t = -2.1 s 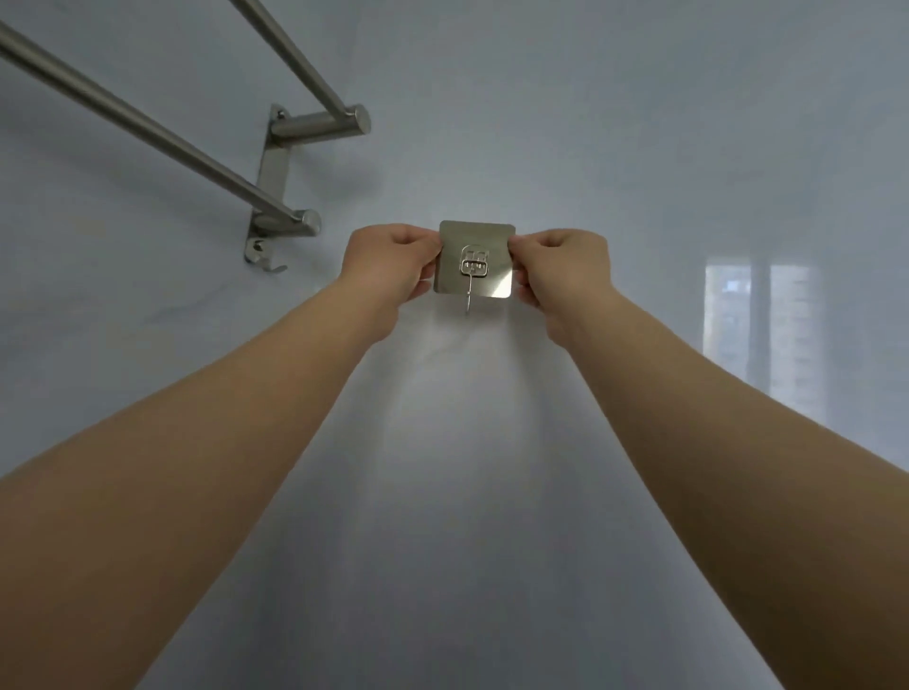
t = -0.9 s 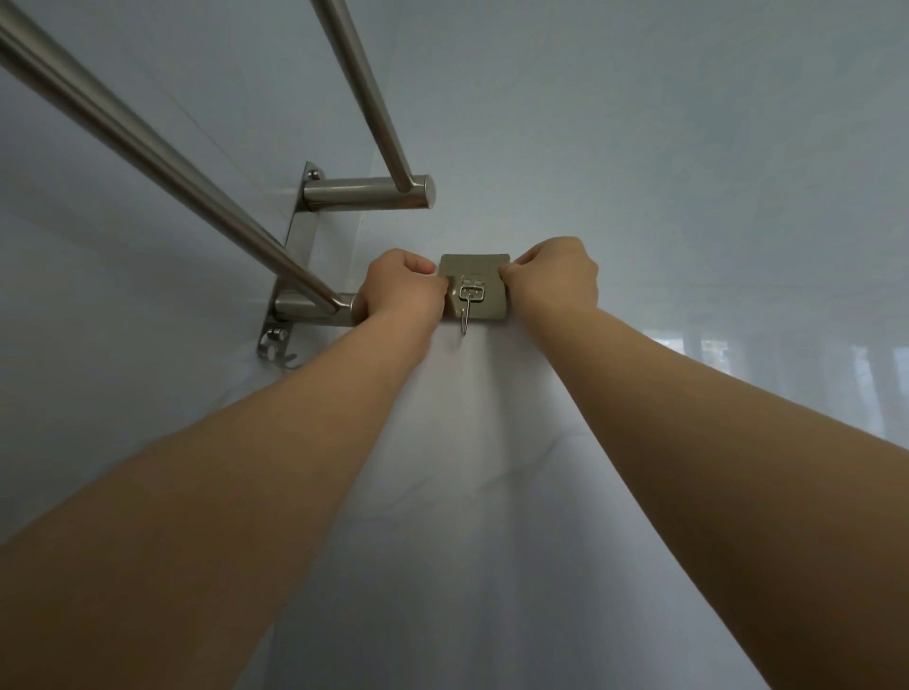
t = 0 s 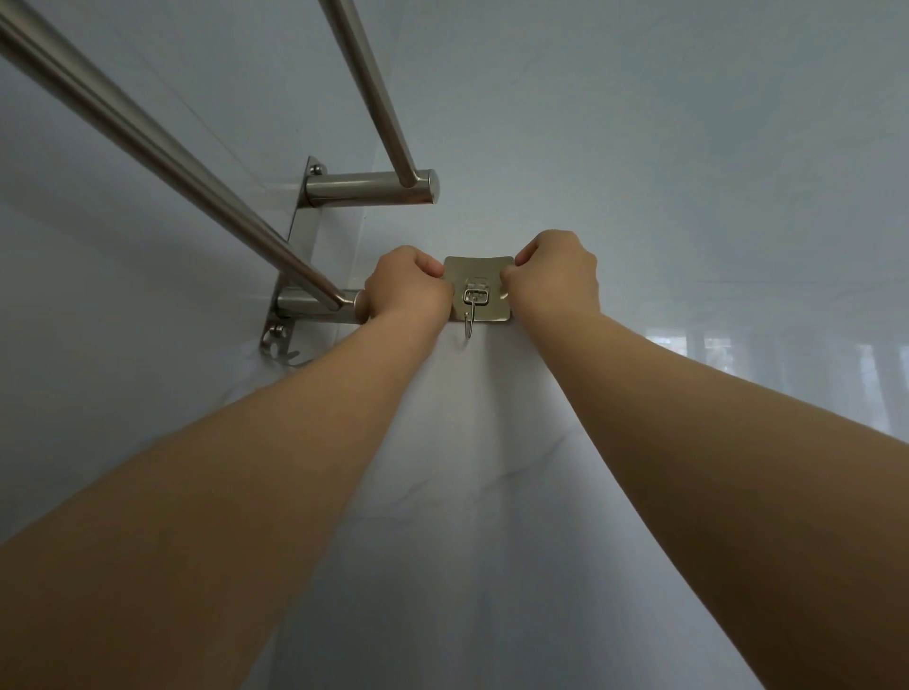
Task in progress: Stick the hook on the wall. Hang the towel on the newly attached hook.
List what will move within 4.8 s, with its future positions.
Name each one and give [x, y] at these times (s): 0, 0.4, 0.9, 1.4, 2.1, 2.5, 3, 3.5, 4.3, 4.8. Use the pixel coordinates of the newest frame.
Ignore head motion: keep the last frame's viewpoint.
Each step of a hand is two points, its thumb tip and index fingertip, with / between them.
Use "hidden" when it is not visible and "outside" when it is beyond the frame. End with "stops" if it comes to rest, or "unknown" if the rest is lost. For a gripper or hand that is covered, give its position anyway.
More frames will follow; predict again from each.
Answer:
left hand: [439, 281]/[441, 274] [436, 279]/[449, 270] [450, 290]/[460, 267] [422, 306]/[453, 292] [444, 458]/[440, 454] unknown
right hand: [523, 269]/[517, 260] [525, 270]/[519, 260] [515, 284]/[500, 276] [531, 308]/[515, 298] [579, 484]/[564, 486] unknown

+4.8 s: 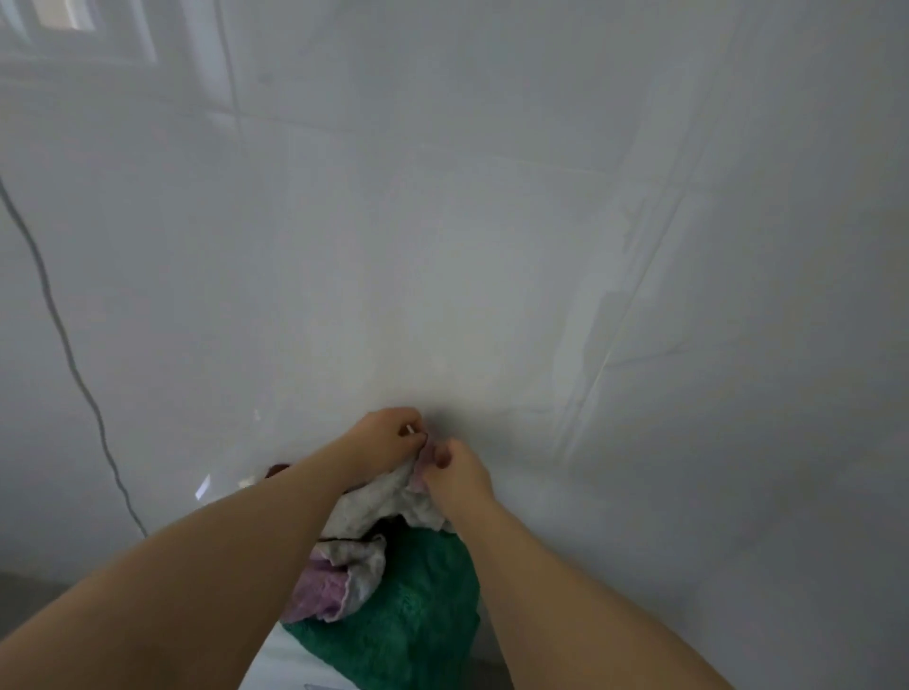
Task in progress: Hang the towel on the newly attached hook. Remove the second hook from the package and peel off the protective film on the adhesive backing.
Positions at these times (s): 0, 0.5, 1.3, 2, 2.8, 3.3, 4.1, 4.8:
gray and pink towel: [398, 495] [474, 415] outside hidden outside outside outside hidden
left hand: [420, 432]/[423, 437] [491, 365]/[477, 374] unknown
right hand: [419, 451]/[423, 467] [552, 329]/[562, 343] unknown

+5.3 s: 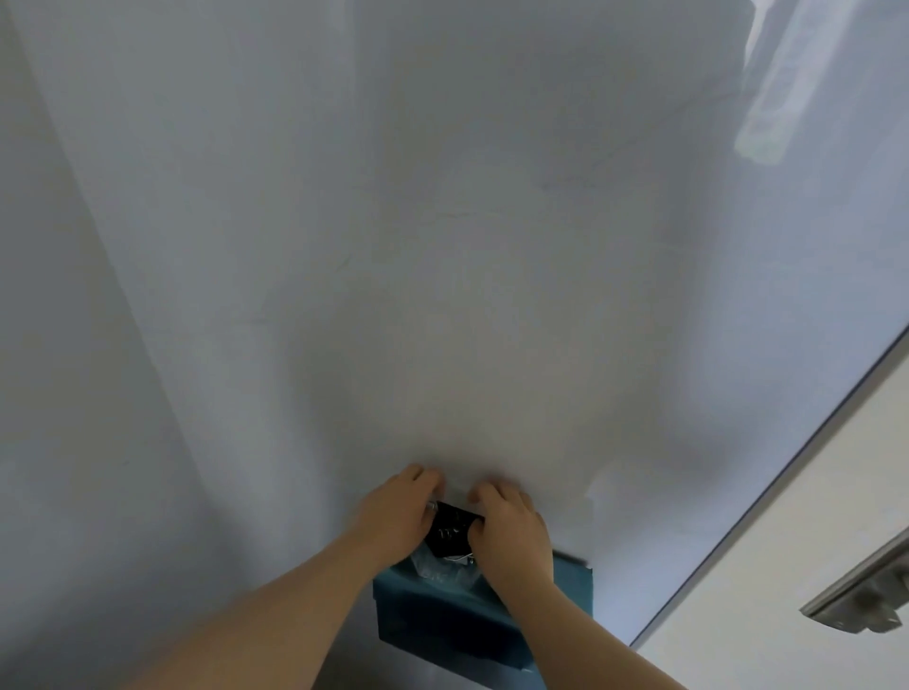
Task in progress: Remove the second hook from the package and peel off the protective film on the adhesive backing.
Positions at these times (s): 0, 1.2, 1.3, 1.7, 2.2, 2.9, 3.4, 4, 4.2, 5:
square metallic adhesive hook: [453, 529] [457, 497] [455, 492] [440, 472] [426, 493] [419, 497] [421, 492] [437, 357] [429, 266] [403, 189]
left hand: [432, 495]/[441, 478] [444, 475]/[444, 476] [441, 468]/[441, 468] [432, 465]/[430, 462] [424, 475]/[417, 476] [413, 485]/[407, 486] [410, 480]/[411, 479] [426, 335]/[428, 337] [435, 239]/[431, 248] [371, 131]/[456, 188]
right hand: [482, 509]/[471, 483] [474, 484]/[478, 488] [474, 472]/[476, 474] [488, 463]/[483, 455] [472, 560]/[472, 537] [466, 550]/[460, 536] [472, 506]/[469, 523] [472, 362]/[457, 371] [465, 285]/[452, 300] [454, 177]/[457, 169]

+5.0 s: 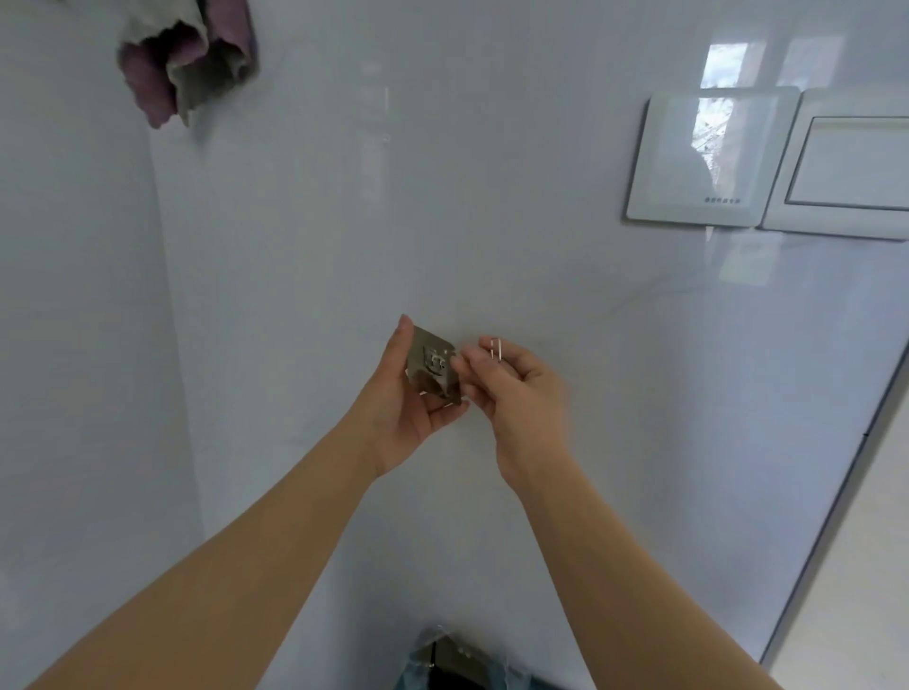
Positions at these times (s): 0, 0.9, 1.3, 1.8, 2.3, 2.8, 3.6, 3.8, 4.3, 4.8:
square metallic adhesive hook: [435, 363] [468, 349] [436, 348] [428, 351] [448, 358] [449, 363] [434, 353] [430, 347] [428, 333] [460, 316]
left hand: [411, 314]/[472, 350] [483, 385]/[477, 318] [456, 368]/[456, 325] [432, 324]/[463, 328] [427, 317]/[476, 318] [437, 332]/[475, 345] [415, 312]/[459, 320] [415, 306]/[451, 311] [380, 274]/[461, 309] [454, 342]/[427, 276]
right hand: [470, 346]/[473, 341] [490, 333]/[478, 338] [475, 356]/[473, 351] [461, 361]/[464, 350] [447, 365]/[452, 365] [444, 381]/[443, 377] [437, 366]/[462, 379] [446, 375]/[459, 379] [398, 332]/[420, 314] [484, 310]/[464, 319]

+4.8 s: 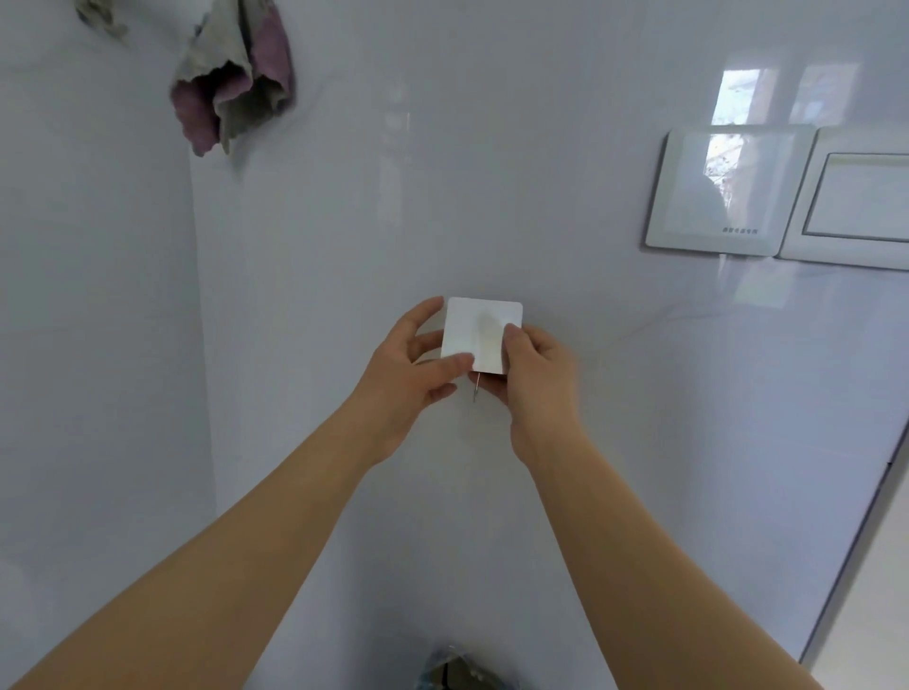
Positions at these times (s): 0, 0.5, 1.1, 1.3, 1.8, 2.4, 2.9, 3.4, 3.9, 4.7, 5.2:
square metallic adhesive hook: [481, 336] [492, 340] [478, 340] [465, 348] [454, 344] [453, 349] [459, 362] [462, 367] [469, 376] [459, 369] [446, 380]
left hand: [476, 361]/[450, 297] [506, 385]/[488, 292] [507, 379]/[477, 305] [489, 388]/[467, 313] [482, 378]/[460, 308] [461, 343]/[465, 313] [473, 354]/[470, 327] [471, 355]/[475, 327] [472, 355]/[479, 339] [457, 347]/[458, 367] [432, 369]/[420, 384]
right hand: [504, 331]/[487, 340] [513, 344]/[509, 353] [501, 344]/[505, 337] [475, 333]/[483, 337] [452, 345]/[453, 351] [460, 344]/[456, 359] [478, 350]/[470, 366] [470, 359]/[459, 358] [469, 356]/[467, 370] [477, 356]/[473, 365] [517, 360]/[506, 365]

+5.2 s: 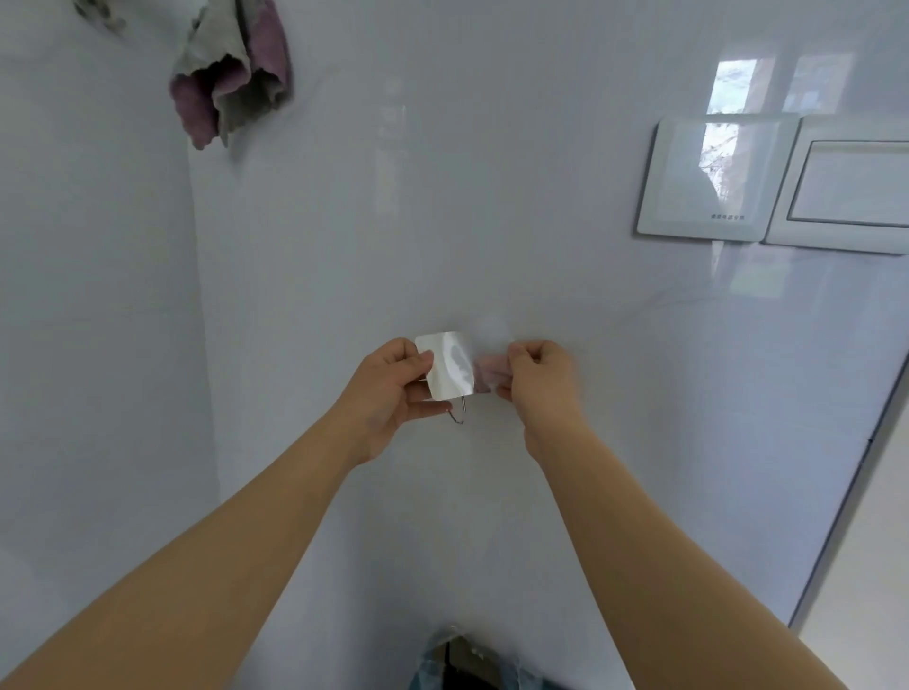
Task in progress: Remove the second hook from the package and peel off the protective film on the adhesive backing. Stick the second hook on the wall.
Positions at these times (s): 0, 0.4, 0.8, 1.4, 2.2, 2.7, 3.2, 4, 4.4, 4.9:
square metallic adhesive hook: [445, 366] [402, 354] [431, 389] [517, 519] [515, 603] [505, 574] [491, 397] [458, 233] [406, 235] [419, 178]
clear protective film: [491, 359] [509, 357] [498, 378] [590, 538] hidden hidden hidden hidden hidden hidden
left hand: [432, 356]/[419, 370] [373, 352]/[357, 365] [404, 382]/[388, 398] [490, 505]/[484, 523] [491, 586]/[484, 605] [483, 556]/[476, 574] [463, 386]/[464, 399] [441, 229]/[456, 239] [429, 256]/[438, 251] [366, 133]/[379, 142]
right hand: [513, 346]/[503, 351] [539, 345]/[534, 348] [523, 377]/[516, 382] [594, 535]/[589, 539] outside [579, 631]/[571, 634] [558, 405]/[547, 406] [435, 220]/[416, 214] [446, 214]/[447, 220] [455, 144]/[463, 158]

